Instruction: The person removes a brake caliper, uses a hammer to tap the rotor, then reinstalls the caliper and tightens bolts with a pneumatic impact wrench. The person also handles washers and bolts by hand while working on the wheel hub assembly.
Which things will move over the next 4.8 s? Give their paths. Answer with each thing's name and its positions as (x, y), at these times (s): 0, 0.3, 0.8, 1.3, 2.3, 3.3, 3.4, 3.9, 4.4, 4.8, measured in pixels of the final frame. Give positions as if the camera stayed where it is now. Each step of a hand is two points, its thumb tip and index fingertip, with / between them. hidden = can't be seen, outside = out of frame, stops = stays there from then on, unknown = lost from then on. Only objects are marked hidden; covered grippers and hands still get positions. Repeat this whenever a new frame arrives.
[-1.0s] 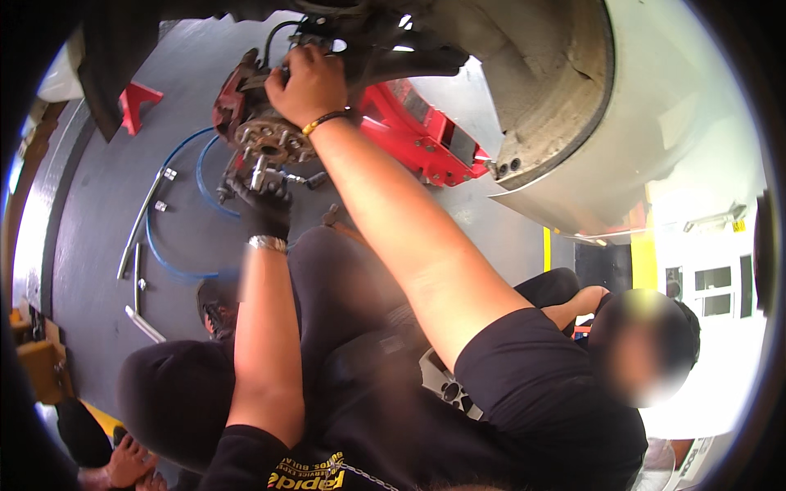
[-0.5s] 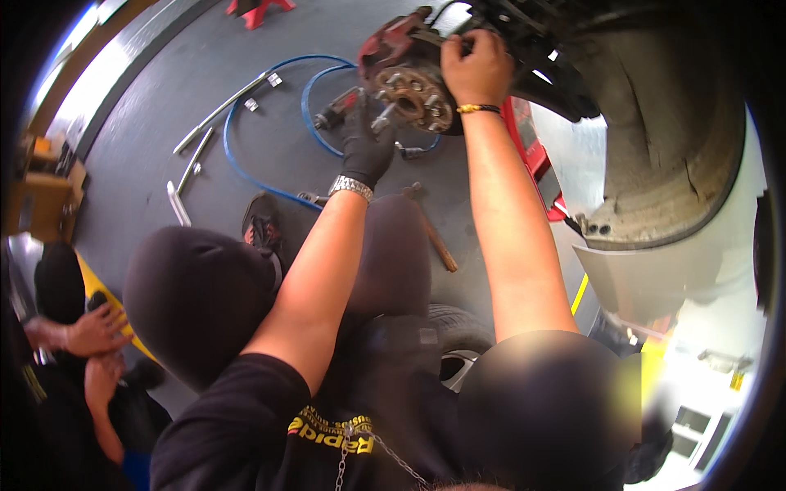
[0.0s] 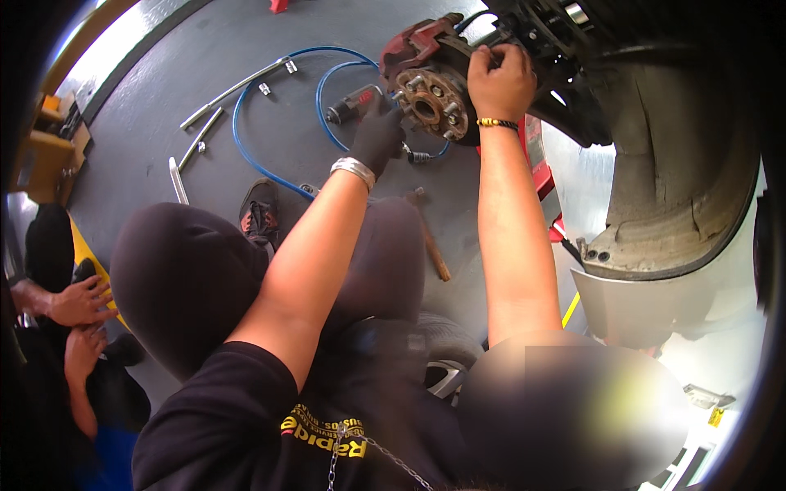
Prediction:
chrome deep socket: (395, 102) (397, 116) (398, 135) (396, 133) (391, 128) (406, 117) (406, 121) (412, 112) (412, 118) (394, 118)
ratchet wrench with black grip: (312, 191) (312, 191) (312, 191) (347, 196) (374, 174) (394, 145) (391, 148) (396, 136) (395, 139) (383, 162)
left hand: (411, 126)/(399, 97) (402, 134)/(397, 100) (403, 131)/(404, 106) (408, 139)/(403, 126) (406, 121)/(396, 125) (382, 147)/(396, 136) (387, 153)/(401, 142) (412, 118)/(411, 111) (412, 117)/(407, 125) (408, 135)/(404, 131)
right hand: (486, 48)/(496, 52) (484, 46)/(495, 52) (491, 50)/(503, 52) (351, 200)/(360, 195) (354, 176)/(373, 174) (378, 145)/(389, 146) (379, 151)/(386, 152) (374, 145)/(383, 140) (363, 154)/(366, 146) (379, 177)/(393, 170)

